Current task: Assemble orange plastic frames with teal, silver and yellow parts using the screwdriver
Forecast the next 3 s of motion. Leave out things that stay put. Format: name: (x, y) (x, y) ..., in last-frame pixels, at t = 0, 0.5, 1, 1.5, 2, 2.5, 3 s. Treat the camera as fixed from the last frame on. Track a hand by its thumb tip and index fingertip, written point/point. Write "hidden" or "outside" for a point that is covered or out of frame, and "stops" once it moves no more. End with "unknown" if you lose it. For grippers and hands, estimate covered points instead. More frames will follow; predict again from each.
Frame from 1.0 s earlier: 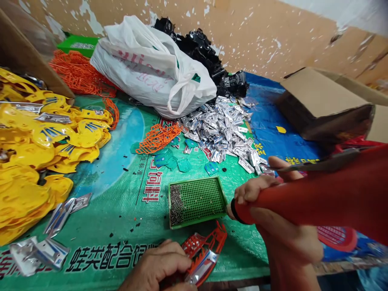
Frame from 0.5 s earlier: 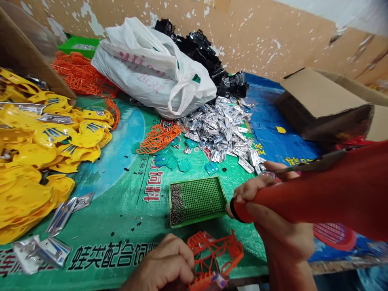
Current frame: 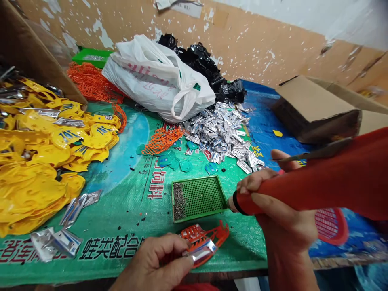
orange electric screwdriver: (321, 184) (344, 187) (319, 232) hidden hidden hidden hidden
orange plastic toy car frame with teal and silver parts: (201, 242) (201, 245) (197, 243) (195, 248) (196, 248) (193, 251) (193, 253)
left hand: (197, 252)/(198, 270) (196, 248)/(201, 263) (196, 239)/(202, 246) (198, 245)/(201, 255) (198, 246)/(202, 250) (199, 246)/(199, 252) (197, 244)/(202, 247)
right hand: (251, 190)/(275, 152) (267, 195)/(295, 149) unknown

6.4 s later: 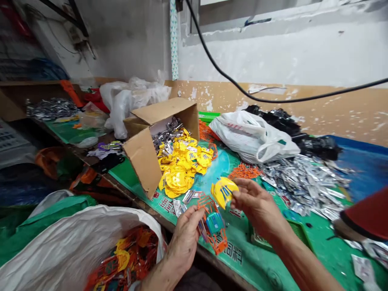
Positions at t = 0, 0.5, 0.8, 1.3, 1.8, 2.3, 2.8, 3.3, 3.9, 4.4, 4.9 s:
orange plastic toy car frame with teal and silver parts: (213, 224) (245, 248) (258, 244) (271, 245) (263, 240) (260, 240) (262, 238) (265, 240) (259, 290) outside outside
yellow plastic hood with blue stripes: (224, 192) (254, 229) (289, 241) (302, 259) (299, 266) (296, 266) (299, 267) (293, 260) (264, 244) (264, 252) (273, 257)
left hand: (207, 206)/(210, 208) (254, 234)/(251, 241) (258, 250)/(262, 258) (261, 257)/(281, 245) (276, 271)/(304, 260) (288, 281)/(298, 265) (289, 285)/(303, 266) (280, 278)/(303, 266) (265, 235)/(261, 255) (275, 259)/(266, 274) (284, 261)/(281, 282)
right hand: (229, 190)/(227, 184) (251, 247)/(246, 216) (279, 267)/(270, 214) (304, 285)/(293, 232) outside/(293, 240) outside/(288, 239) outside/(301, 246) (276, 274)/(286, 231) (266, 247)/(253, 233) (260, 259)/(253, 240) (339, 179)/(374, 156)

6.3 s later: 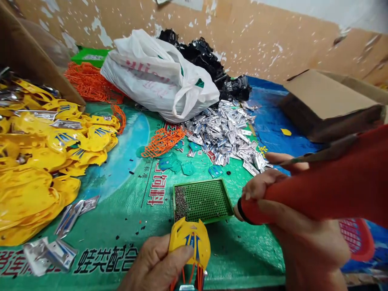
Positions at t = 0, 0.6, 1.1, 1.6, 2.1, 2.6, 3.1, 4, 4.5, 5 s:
orange electric screwdriver: (324, 188) (309, 183) (322, 188) hidden hidden hidden hidden hidden hidden (303, 200)
orange plastic toy car frame with teal and silver parts: hidden hidden (179, 282) outside outside outside outside outside (184, 290) (181, 278)
yellow plastic hood with blue stripes: hidden hidden (183, 237) (192, 246) (192, 257) (190, 256) (190, 258) (190, 258) (185, 240) (183, 234)
right hand: (254, 196)/(277, 158) (249, 191)/(261, 160) (248, 195)/(265, 170) (294, 212)/(321, 150) unknown

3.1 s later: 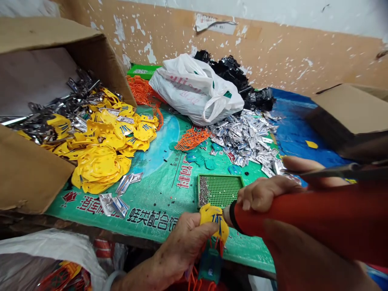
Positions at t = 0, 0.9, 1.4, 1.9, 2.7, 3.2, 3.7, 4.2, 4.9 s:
orange electric screwdriver: (327, 218) (345, 205) (338, 184) (318, 185) (313, 183) (316, 182) (336, 188) (327, 210) (319, 211)
orange plastic toy car frame with teal and silver parts: (209, 264) (206, 263) (208, 242) (206, 234) (207, 233) (207, 234) (207, 249) (207, 252) (206, 253)
yellow plastic hood with blue stripes: (214, 221) (213, 222) (209, 212) (207, 208) (207, 206) (207, 207) (209, 212) stops
left hand: (225, 224)/(224, 240) (218, 223)/(222, 231) (213, 219)/(215, 220) (212, 212)/(215, 216) (213, 211)/(216, 215) (212, 210)/(214, 217) (213, 213)/(214, 217) (215, 214)/(216, 220) (216, 217)/(215, 221)
right hand: (259, 206)/(291, 165) (316, 203)/(350, 150) (288, 181)/(310, 151) (276, 185)/(297, 156) (278, 183)/(294, 156) (277, 181)/(294, 156) (316, 187)/(334, 147) (314, 212)/(323, 154) (293, 211)/(308, 158)

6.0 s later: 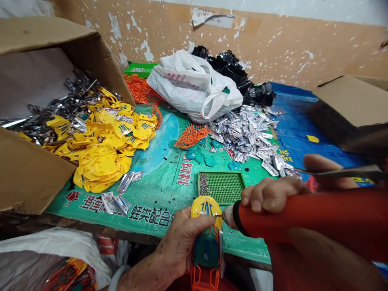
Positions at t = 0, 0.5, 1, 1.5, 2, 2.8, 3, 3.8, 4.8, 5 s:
orange electric screwdriver: (324, 217) (316, 219) (336, 224) outside hidden hidden hidden hidden hidden (380, 224)
orange plastic toy car frame with teal and silver parts: (206, 251) (205, 252) (206, 250) (196, 247) (195, 249) (195, 246) (194, 245) (197, 247) (208, 252) (208, 253)
yellow plastic hood with blue stripes: (206, 211) (205, 211) (205, 210) (200, 205) (203, 208) (202, 207) (201, 206) (204, 207) stops
left hand: (219, 218)/(218, 219) (218, 219)/(217, 218) (217, 217)/(215, 217) (202, 208)/(210, 215) (204, 211)/(208, 222) (202, 210)/(213, 214) (201, 209)/(212, 215) (205, 210)/(208, 222) (214, 218)/(212, 224) (214, 217)/(212, 223)
right hand: (285, 219)/(320, 165) (285, 215)/(315, 164) (304, 226)/(334, 165) (324, 208)/(346, 147) (330, 217)/(335, 148) (332, 217)/(353, 150) (333, 221)/(348, 152) (300, 208)/(330, 150) (314, 232)/(333, 190) (309, 230)/(324, 162)

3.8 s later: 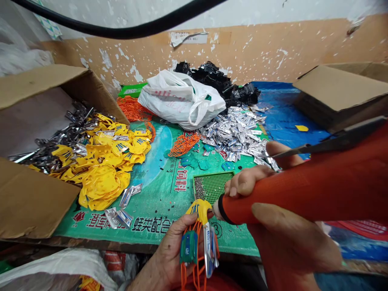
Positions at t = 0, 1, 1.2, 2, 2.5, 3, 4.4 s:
orange electric screwdriver: (315, 186) (300, 200) (292, 198) (289, 211) (322, 218) (350, 223) outside
orange plastic toy car frame with teal and silver parts: (196, 250) (205, 253) (205, 253) (205, 256) (203, 257) (199, 263) (197, 260)
yellow plastic hood with blue stripes: (199, 210) (198, 214) (199, 213) (198, 215) (199, 214) (199, 220) (198, 219)
left hand: (201, 213)/(204, 224) (208, 219)/(209, 225) (208, 218)/(209, 225) (209, 221)/(208, 223) (209, 221)/(208, 225) (210, 227)/(208, 231) (203, 222)/(203, 228)
right hand: (245, 196)/(268, 146) (255, 213)/(268, 178) (249, 211)/(264, 156) (235, 216)/(239, 182) unknown

